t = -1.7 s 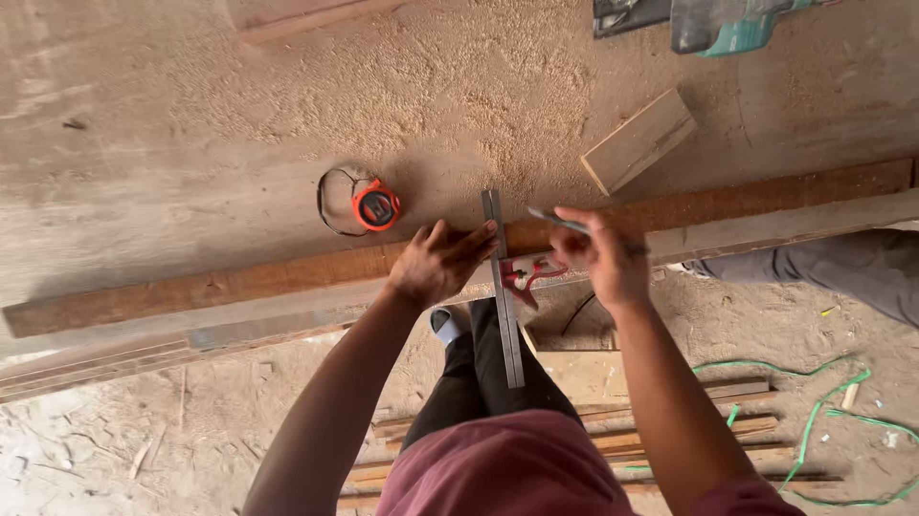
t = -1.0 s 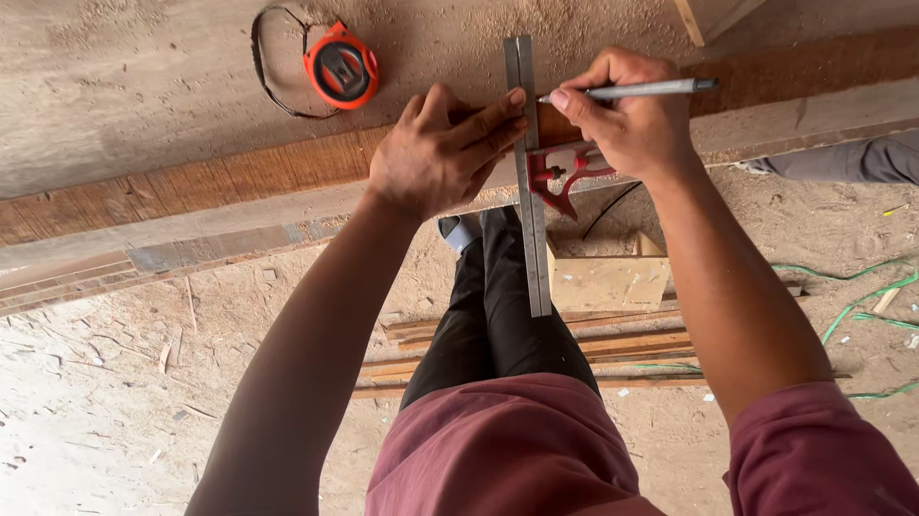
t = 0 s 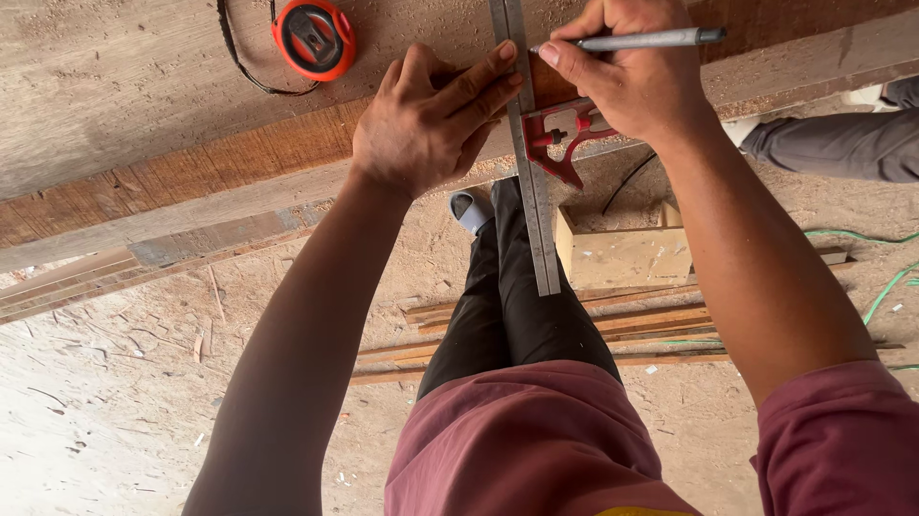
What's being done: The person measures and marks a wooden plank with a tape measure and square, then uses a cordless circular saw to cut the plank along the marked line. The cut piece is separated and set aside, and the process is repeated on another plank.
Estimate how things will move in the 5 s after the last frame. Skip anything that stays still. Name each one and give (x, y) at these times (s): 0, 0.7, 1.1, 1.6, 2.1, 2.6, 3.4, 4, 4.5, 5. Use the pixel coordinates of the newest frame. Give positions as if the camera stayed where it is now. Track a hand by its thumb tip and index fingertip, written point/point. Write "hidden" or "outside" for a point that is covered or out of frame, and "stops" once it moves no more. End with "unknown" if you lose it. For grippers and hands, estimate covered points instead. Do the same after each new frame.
combination square with red head: (527, 140) (525, 138) (525, 137) (524, 139) (524, 140) (524, 139) outside outside stops
gray marking pen: (632, 40) (625, 50) (575, 3) (566, 7) (600, 151) (581, 144) outside outside stops
small pale wooden block: outside outside outside outside outside outside outside outside outside (667, 196)
long brown wooden plank: (481, 97) (481, 97) (481, 97) (481, 97) (481, 97) (481, 97) (481, 97) (481, 97) (495, 72) (538, 52)
left hand: (503, 107)/(523, 77) (501, 110)/(519, 79) (501, 107)/(519, 77) (498, 108)/(517, 78) (498, 105)/(515, 76) (496, 103)/(513, 60) (476, 279)/(458, 306) (473, 140)/(416, 36) (475, 111)/(444, 55) (560, 98)/(535, 20)
right hand: (553, 47)/(571, 54) (549, 102)/(564, 99) (547, 18)/(552, 28) (541, 21)/(543, 23) (559, 167)/(562, 125) (570, 125)/(558, 116) outside outside outside (661, 181)/(664, 116)

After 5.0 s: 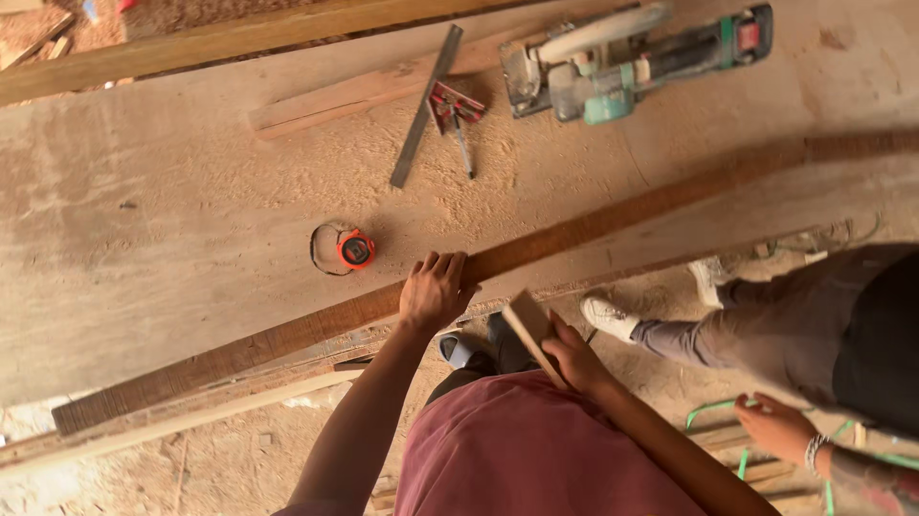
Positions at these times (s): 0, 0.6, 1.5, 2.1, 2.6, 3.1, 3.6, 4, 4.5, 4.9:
small pale wooden block: (536, 337) (512, 280) (526, 231) stops
long brown wooden plank: (467, 269) (496, 249) (537, 243) (548, 248) (554, 241) (555, 246) (557, 246) (556, 244) (539, 250) (536, 256)
left hand: (478, 290)/(462, 256) (486, 275)/(474, 238) (468, 291)/(449, 258) (490, 288)/(470, 236) (507, 304)/(511, 225) (520, 285)/(513, 223) (546, 278)/(527, 227) (535, 291)/(514, 223) (502, 290)/(473, 247) (509, 287)/(477, 256)
right hand: (537, 332)/(539, 301) (504, 269)/(520, 256) (592, 244)/(592, 198) (617, 252)/(615, 211) (624, 244)/(624, 204) (616, 252)/(602, 213) (617, 255)/(602, 215) (594, 266)/(590, 205) (620, 161)/(646, 114) (620, 122)/(611, 80)

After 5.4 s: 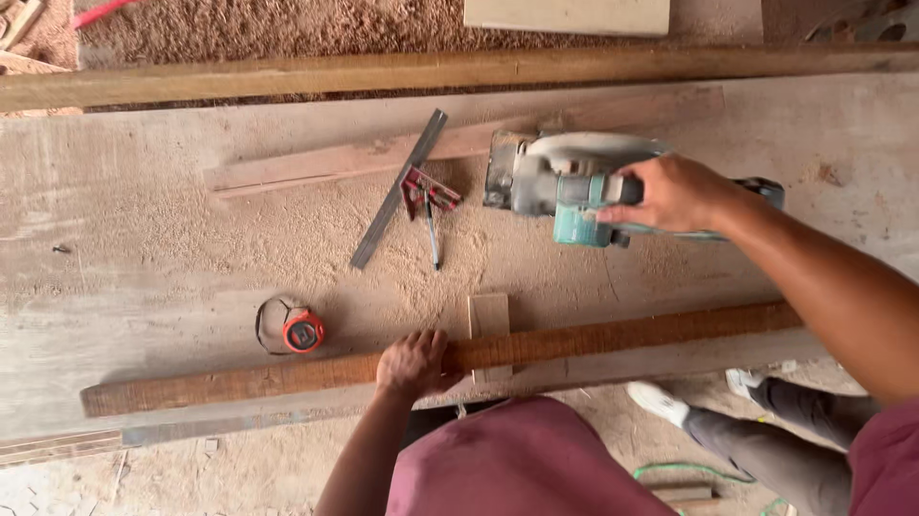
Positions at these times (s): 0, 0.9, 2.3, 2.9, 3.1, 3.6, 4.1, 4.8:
teal cordless circular saw: (610, 189) outside (549, 472) (538, 460) (540, 457) (552, 449) (532, 448) (524, 460)
left hand: (465, 374)/(439, 333) (478, 371)/(448, 325) (463, 369)/(451, 329) (479, 370)/(450, 331) (477, 373)/(449, 332) (466, 369)/(445, 351) (459, 360)/(449, 350) (469, 362)/(448, 343)
right hand: (603, 226)/(613, 199) outside (555, 501)/(550, 488) (551, 492)/(551, 485) (556, 502)/(555, 489) outside/(573, 510) (546, 506)/(553, 490) (538, 499)/(540, 482)

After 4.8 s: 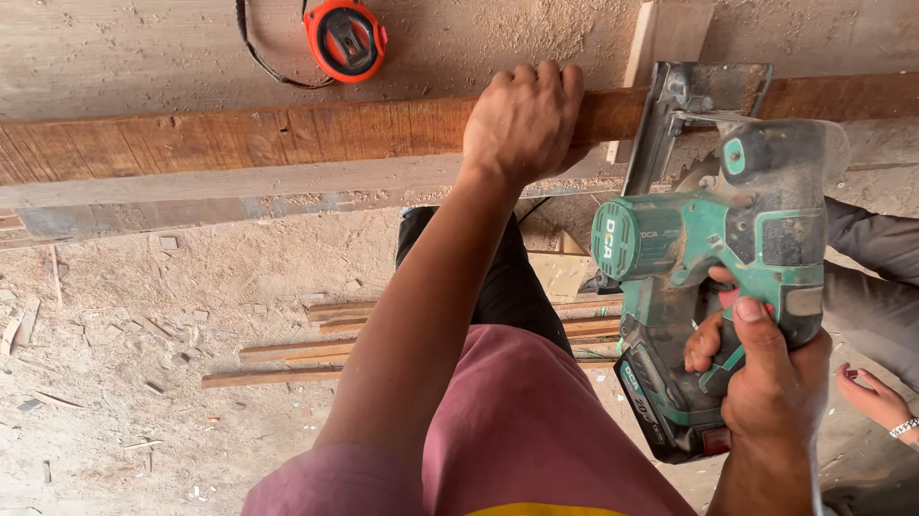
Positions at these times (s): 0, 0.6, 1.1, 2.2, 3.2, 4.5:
teal cordless circular saw: (718, 251) (728, 248) (734, 247) (741, 234) stops
left hand: (581, 120)/(548, 90) (596, 134)/(550, 84) (594, 127)/(548, 85) (579, 113)/(546, 100) (582, 119)/(551, 107) (576, 110)/(557, 99)
right hand: (746, 300)/(721, 279) (761, 288)/(729, 282) (761, 301)/(738, 300) (765, 304)/(739, 306) (774, 304)/(746, 307) (776, 308)/(750, 309)

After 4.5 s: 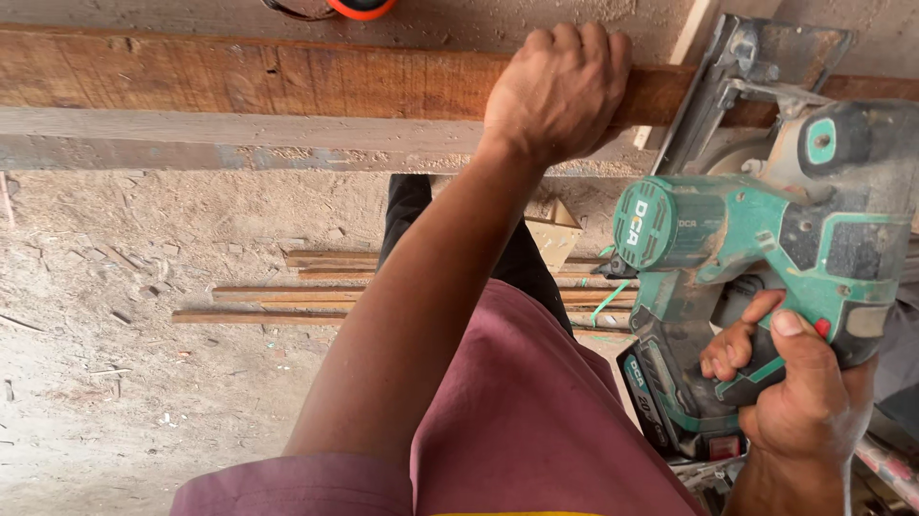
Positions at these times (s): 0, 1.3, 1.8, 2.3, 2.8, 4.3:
long brown wooden plank: (639, 95) (635, 107) (632, 111) (630, 117) (623, 122) (617, 134)
left hand: (605, 73)/(587, 57) (603, 82)/(579, 74) (598, 92)/(578, 78) (605, 104)/(571, 80) (599, 110)/(571, 96) (600, 129)/(565, 112)
right hand: (789, 323)/(759, 319) (786, 324)/(761, 321) (785, 328)/(763, 325) (785, 329)/(763, 322) (786, 323)/(760, 318) (791, 305)/(769, 294)

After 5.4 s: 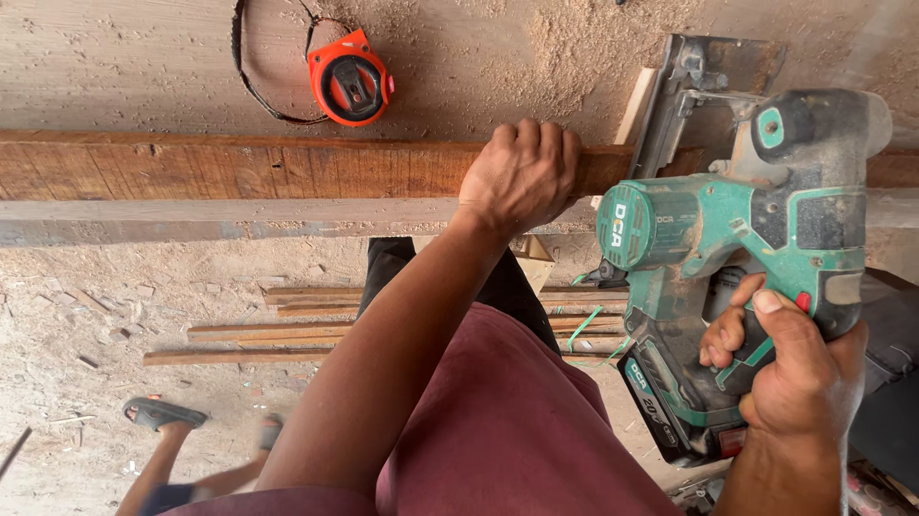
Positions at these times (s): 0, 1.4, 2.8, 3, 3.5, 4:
long brown wooden plank: (592, 171) (572, 166) (408, 181) (434, 189) (421, 176) (407, 180)
teal cordless circular saw: (740, 241) (740, 251) outside outside outside outside
left hand: (575, 161)/(543, 152) (551, 165)/(520, 124) (507, 162)/(488, 77) (521, 176)/(483, 104) (528, 170)/(452, 130) (539, 172)/(454, 139)
right hand: (768, 301)/(744, 300) (755, 289)/(743, 270) outside outside outside outside

